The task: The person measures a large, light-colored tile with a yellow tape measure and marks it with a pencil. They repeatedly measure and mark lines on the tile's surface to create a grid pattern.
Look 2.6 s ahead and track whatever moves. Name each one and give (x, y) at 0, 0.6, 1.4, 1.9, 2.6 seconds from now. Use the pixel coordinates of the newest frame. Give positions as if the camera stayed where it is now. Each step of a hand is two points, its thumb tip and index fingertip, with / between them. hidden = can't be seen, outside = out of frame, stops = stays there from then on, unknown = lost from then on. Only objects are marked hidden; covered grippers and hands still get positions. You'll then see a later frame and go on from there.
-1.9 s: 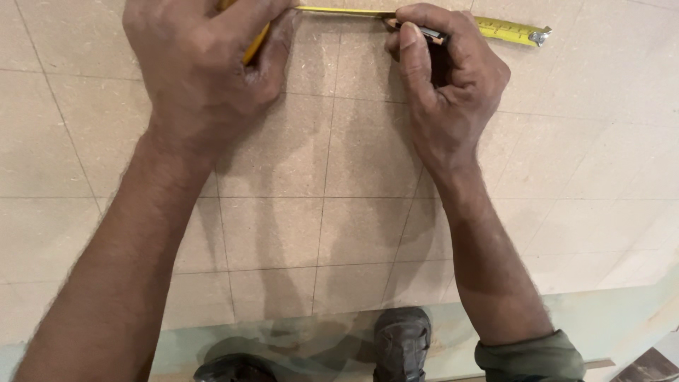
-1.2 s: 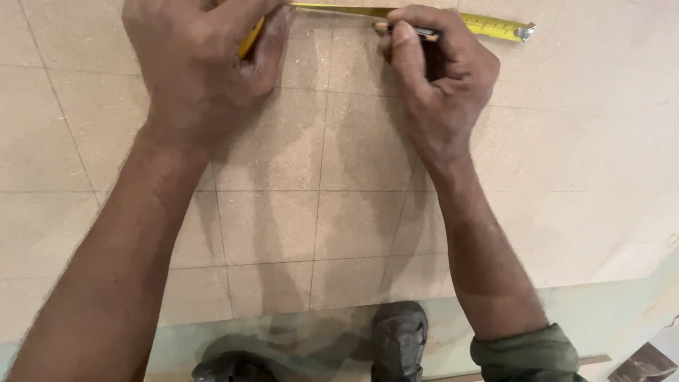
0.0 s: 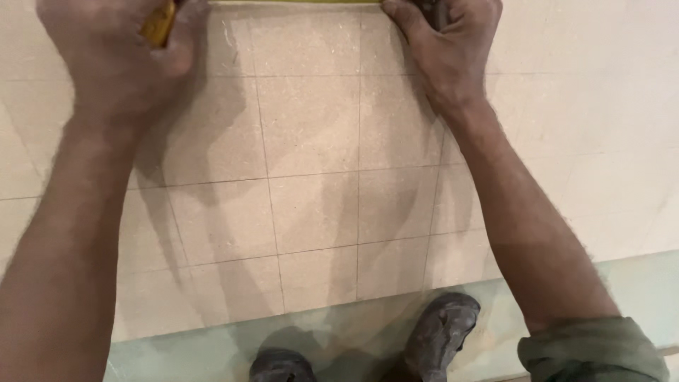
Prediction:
yellow tape measure: (158, 23) (154, 23) (158, 25) (169, 18) (179, 24)
left hand: (191, 18)/(186, 18) (176, 19)/(173, 22) (187, 14)/(182, 22) outside outside/(184, 4)

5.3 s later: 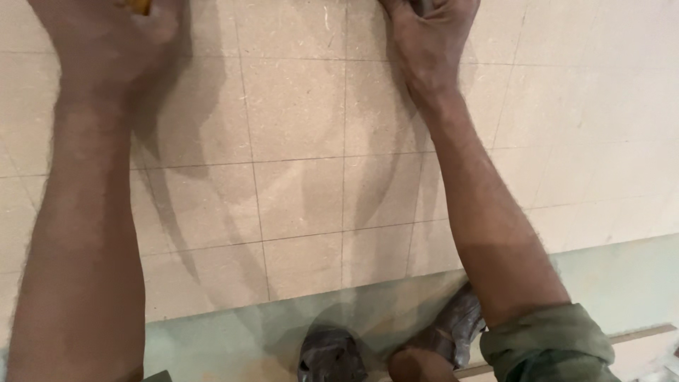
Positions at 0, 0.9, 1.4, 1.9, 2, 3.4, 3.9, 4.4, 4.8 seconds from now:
yellow tape measure: (139, 6) (127, 5) outside (151, 2) (155, 4) outside outside outside outside
short black pencil: hidden hidden outside outside outside outside (391, 39) (390, 20) (462, 7)
left hand: outside (149, 3)/(154, 17) outside outside outside outside outside outside outside
right hand: outside/(400, 20) outside/(385, 6) outside outside outside outside (384, 23)/outside outside outside

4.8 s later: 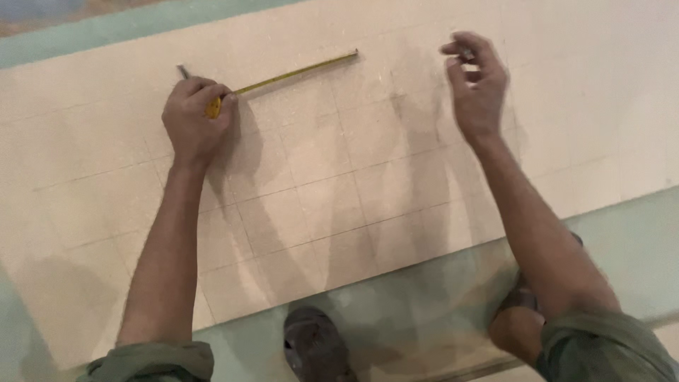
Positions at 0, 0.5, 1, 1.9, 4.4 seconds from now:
yellow tape measure: (213, 107) (227, 99) (227, 107) (223, 109) hidden
short black pencil: (466, 51) (410, 69) hidden hidden hidden
left hand: (234, 88)/(230, 85) (246, 82)/(242, 80) (238, 92)/(237, 92) (233, 100)/(231, 98) unknown
right hand: (449, 52)/(452, 27) (393, 74)/(391, 50) (347, 54)/(345, 46) (386, 34)/(386, 37) (286, 67)/(290, 81)

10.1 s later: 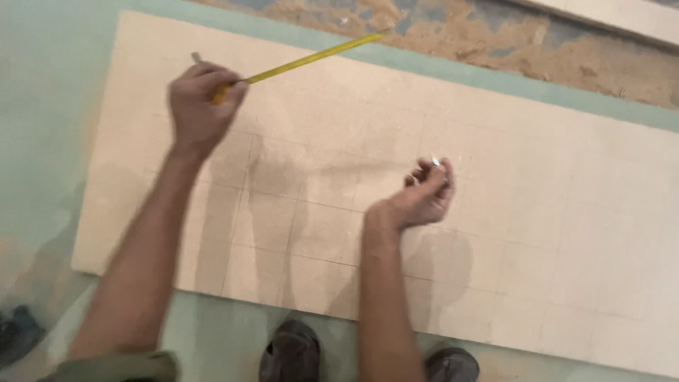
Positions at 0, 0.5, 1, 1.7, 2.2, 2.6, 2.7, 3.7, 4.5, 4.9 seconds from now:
yellow tape measure: (220, 94) (124, 61) (193, 88) (234, 92) (233, 99) (229, 102) (228, 103) (234, 107) stops
short black pencil: (439, 168) (427, 161) (378, 202) (286, 278) (365, 103) (363, 113) (364, 114) (305, 110) (308, 110) (311, 114)
left hand: (249, 74)/(244, 71) (156, 52)/(145, 45) (219, 77)/(215, 74) (249, 87)/(246, 86) (244, 100)/(245, 98) (236, 106)/(240, 105) (235, 105)/(239, 105) (247, 101)/(245, 99) stops
right hand: (443, 165)/(444, 159) (440, 153)/(431, 146) unknown

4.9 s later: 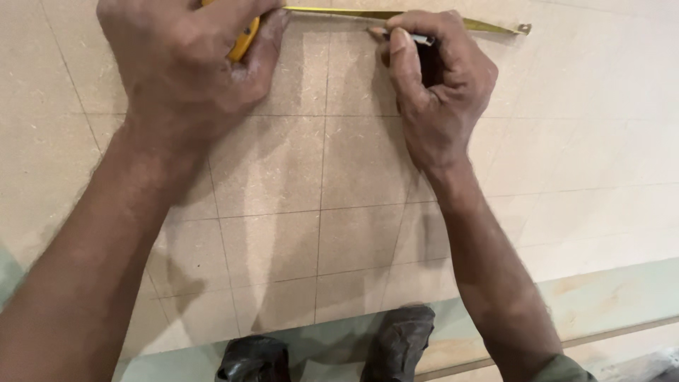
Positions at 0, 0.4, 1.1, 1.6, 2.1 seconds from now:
yellow tape measure: (243, 40) (247, 32) (71, 27) (61, 29) (62, 29)
short black pencil: (412, 37) (533, 53) (425, 15) (426, 13) (429, 19)
left hand: (260, 28)/(264, 18) (262, 18)/(261, 15) (109, 20)/(105, 13) (99, 23)/(93, 30) (97, 23)/(93, 33)
right hand: (409, 30)/(403, 22) (528, 57)/(534, 32) (386, 18)/outside (385, 19)/outside (385, 16)/outside

